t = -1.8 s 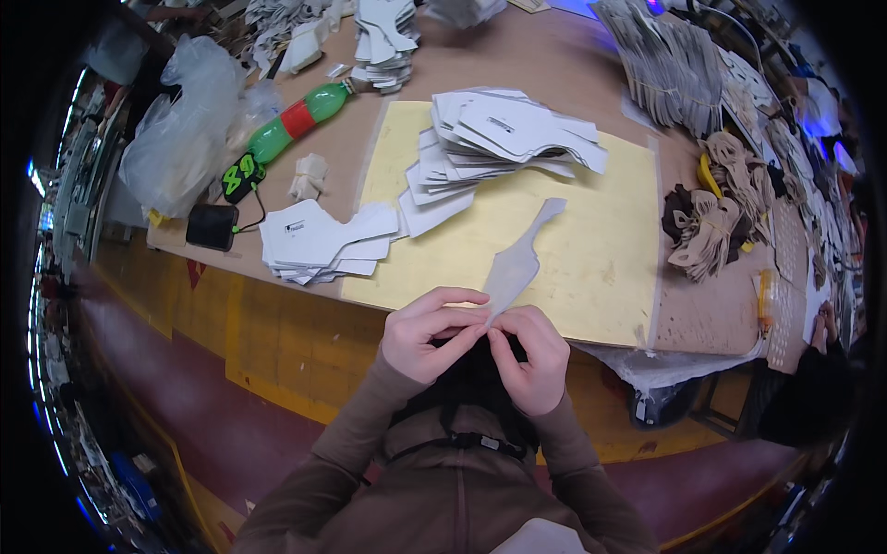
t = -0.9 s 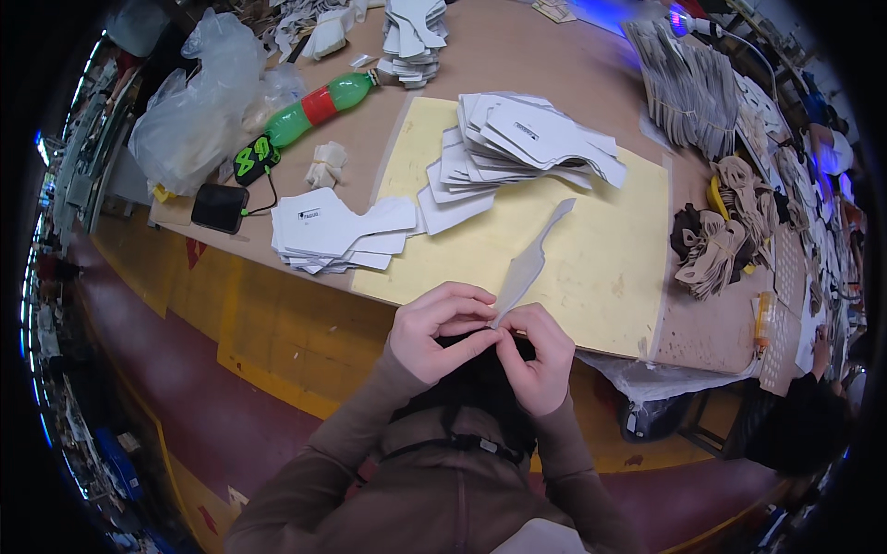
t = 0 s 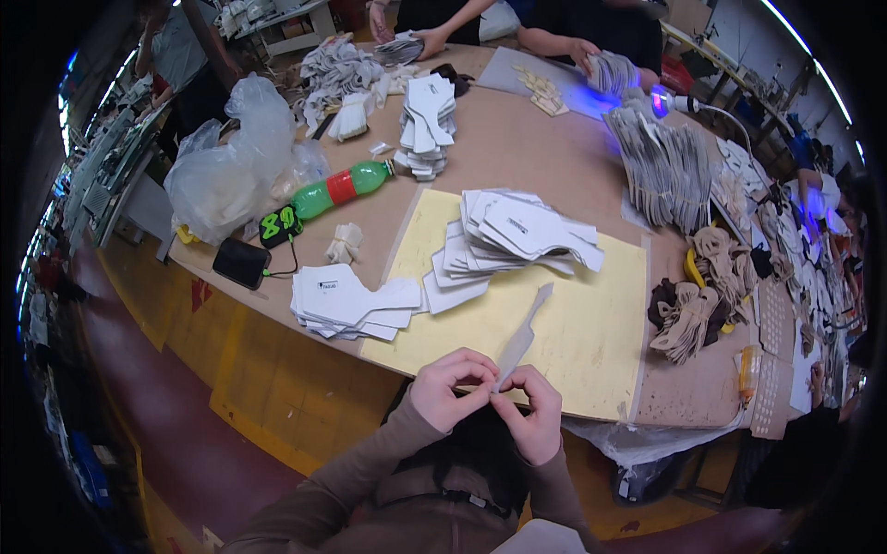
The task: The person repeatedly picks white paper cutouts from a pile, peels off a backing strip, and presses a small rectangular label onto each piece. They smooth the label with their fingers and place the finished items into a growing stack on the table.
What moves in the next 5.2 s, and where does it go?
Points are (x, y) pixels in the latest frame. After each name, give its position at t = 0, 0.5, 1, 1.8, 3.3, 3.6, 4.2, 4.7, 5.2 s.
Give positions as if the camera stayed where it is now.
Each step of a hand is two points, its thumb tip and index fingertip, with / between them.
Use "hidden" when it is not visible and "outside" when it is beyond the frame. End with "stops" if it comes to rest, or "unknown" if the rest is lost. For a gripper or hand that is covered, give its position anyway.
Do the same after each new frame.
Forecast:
white shaped cutout with backing: (518, 345) (524, 342) (521, 342) (534, 355) (535, 371) (528, 383) (527, 384) (512, 389) (517, 368)
left hand: (486, 388)/(492, 383) (510, 398)/(508, 380) (501, 388)/(501, 385) (518, 383)/(518, 372) (522, 376)/(515, 366) (504, 376)/(493, 381) (512, 372)/(498, 372) (477, 336)/(465, 336) (521, 410)/(527, 389)
right hand: (493, 394)/(504, 389) (515, 386)/(518, 388) (511, 386)/(514, 391) (544, 381)/(548, 388) (529, 406)/(521, 403) (535, 412)/(527, 405) (539, 413)/(532, 399) (538, 420)/(525, 421) (535, 418)/(534, 404)

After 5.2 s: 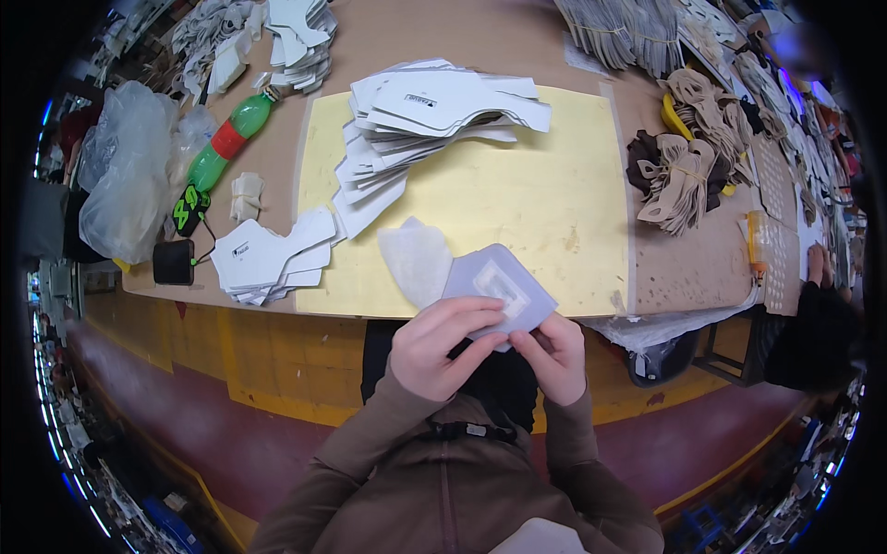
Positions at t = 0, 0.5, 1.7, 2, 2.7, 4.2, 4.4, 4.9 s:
white shaped cutout with backing: (468, 280) (506, 315) (644, 356) (670, 355) (616, 363) (463, 277) stops
small rectangular FAGUO label: (500, 288) (522, 321) (462, 277) (460, 244) stops
left hand: (484, 333)/(484, 307) (494, 346)/(506, 332) (431, 265)/(445, 263) (438, 270)/(431, 245) (501, 360)/(492, 278) (438, 267)/(430, 252) stops
right hand: (508, 335)/(504, 317) (506, 364)/(510, 348) (696, 363)/(701, 305) (724, 368)/(718, 317) (649, 370)/(637, 345) (495, 285)/(497, 267) stops

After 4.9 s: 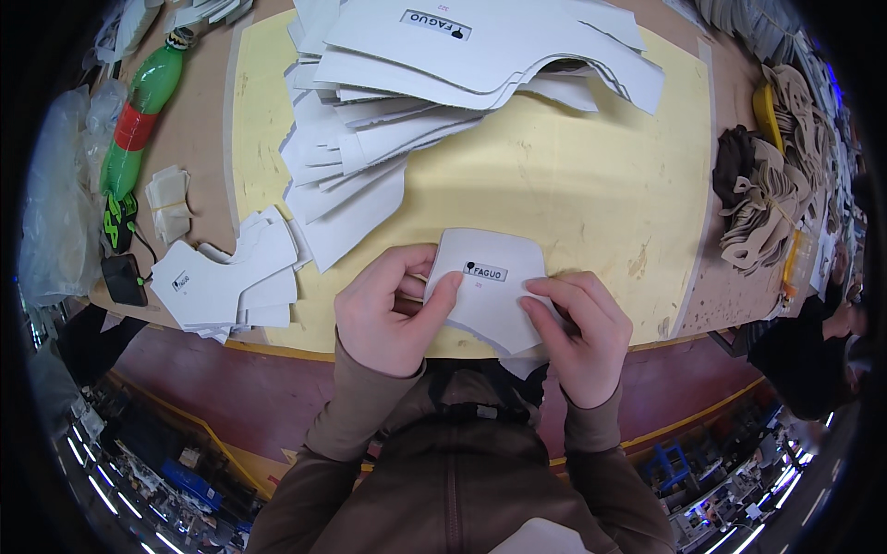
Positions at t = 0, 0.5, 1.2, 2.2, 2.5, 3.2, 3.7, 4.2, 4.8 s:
white shaped cutout with backing: (486, 296) (499, 318) (497, 324) (493, 279) (493, 278) (491, 279) (487, 278) stops
left hand: (452, 280)/(435, 255) (453, 303)/(440, 288) (447, 304)/(431, 288) (457, 254)/(441, 238) (454, 255)/(440, 240) (450, 253)/(438, 237) (453, 252)/(439, 233) (456, 251)/(436, 229) (453, 251)/(435, 228)
right hand: (529, 301)/(534, 284) (536, 314)/(539, 296) (547, 322)/(549, 301) (533, 287)/(536, 268) (533, 287)/(536, 268) (533, 296)/(526, 268) (523, 300)/(506, 270) (518, 305)/(501, 266) (518, 301)/(497, 265)

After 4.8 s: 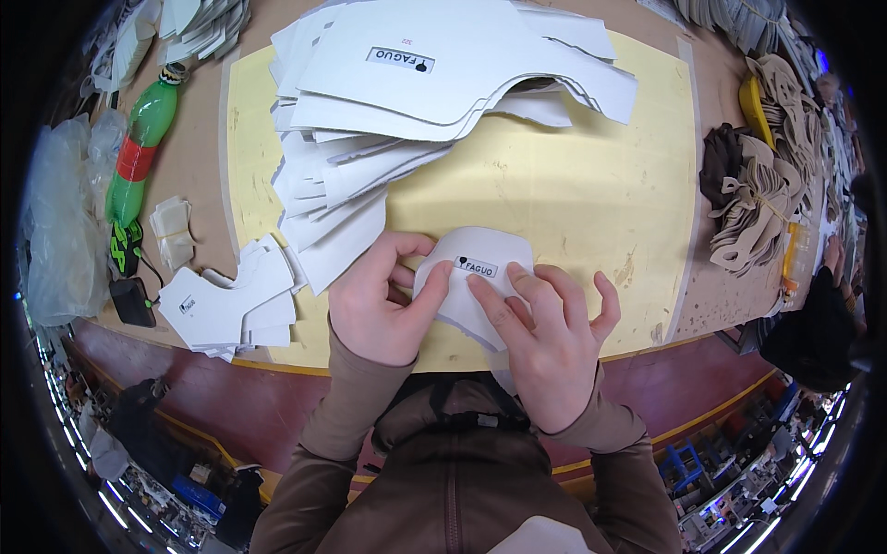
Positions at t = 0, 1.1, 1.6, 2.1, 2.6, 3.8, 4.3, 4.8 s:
white shaped cutout with backing: (473, 291) (471, 289) (477, 287) (487, 288) (504, 392) (515, 404) (519, 413) (521, 418)
small rectangular FAGUO label: (477, 266) (477, 266) (477, 266) (478, 268) (507, 405) (524, 413) (528, 423) (534, 424)
left hand: (442, 270)/(423, 248) (439, 251)/(417, 246) (441, 307)/(464, 275) (441, 294)/(456, 271) (496, 398)/(471, 313) (488, 400)/(498, 365) (502, 410)/(501, 385) (497, 404)/(497, 393)
right hand: (507, 314)/(485, 281) (507, 316)/(477, 281) (511, 312)/(485, 282) (528, 317)/(554, 267) (535, 388)/(542, 374) (541, 391)/(539, 368) (524, 398)/(527, 386) (528, 395)/(525, 390)

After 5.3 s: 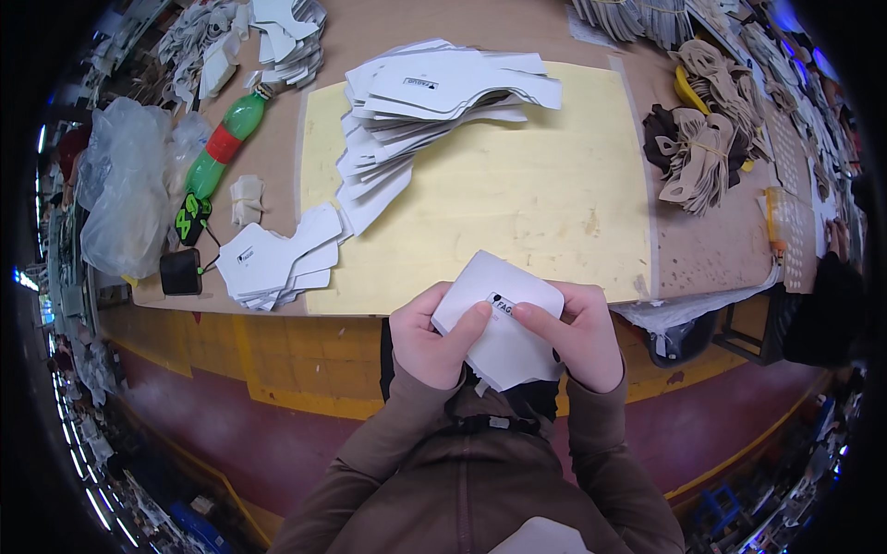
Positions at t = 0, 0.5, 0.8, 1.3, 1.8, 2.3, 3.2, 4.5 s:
white shaped cutout with backing: (502, 330) (501, 324) (498, 325) (496, 320) (400, 392) (488, 281) (539, 319) (499, 323)
small rectangular FAGUO label: (506, 306) (503, 309) (499, 308) (498, 303) (509, 291) (519, 281) (545, 307) (504, 305)
left hand: (483, 304)/(481, 296) (495, 323)/(492, 301) (492, 321)/(492, 301) (487, 316)/(488, 297) (415, 370)/(379, 365) (512, 320)/(513, 286) (533, 333)/(536, 310) (455, 293)/(475, 287)
right hand: (512, 311)/(504, 301) (515, 327)/(508, 308) (510, 331)/(505, 309) (507, 323)/(500, 305) (570, 291)/(557, 266) (569, 295)/(569, 290) (547, 341)/(547, 341) (513, 302)/(513, 282)

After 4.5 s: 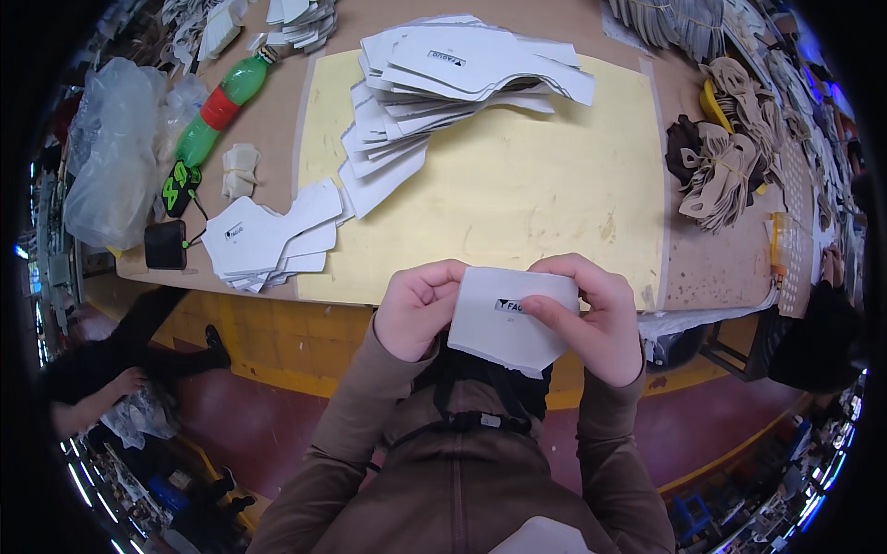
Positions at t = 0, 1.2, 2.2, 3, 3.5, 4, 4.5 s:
left hand: (462, 289)/(483, 284) (491, 310)/(488, 268) (487, 314)/(491, 287) (491, 314)/(488, 278) (493, 315)/(487, 279) outside/(179, 484) unknown
right hand: (525, 305)/(527, 283) (520, 325)/(519, 254) (524, 318)/(521, 261) (518, 318)/(510, 297) (520, 317)/(508, 302) (531, 316)/(522, 293) (541, 318)/(531, 302)

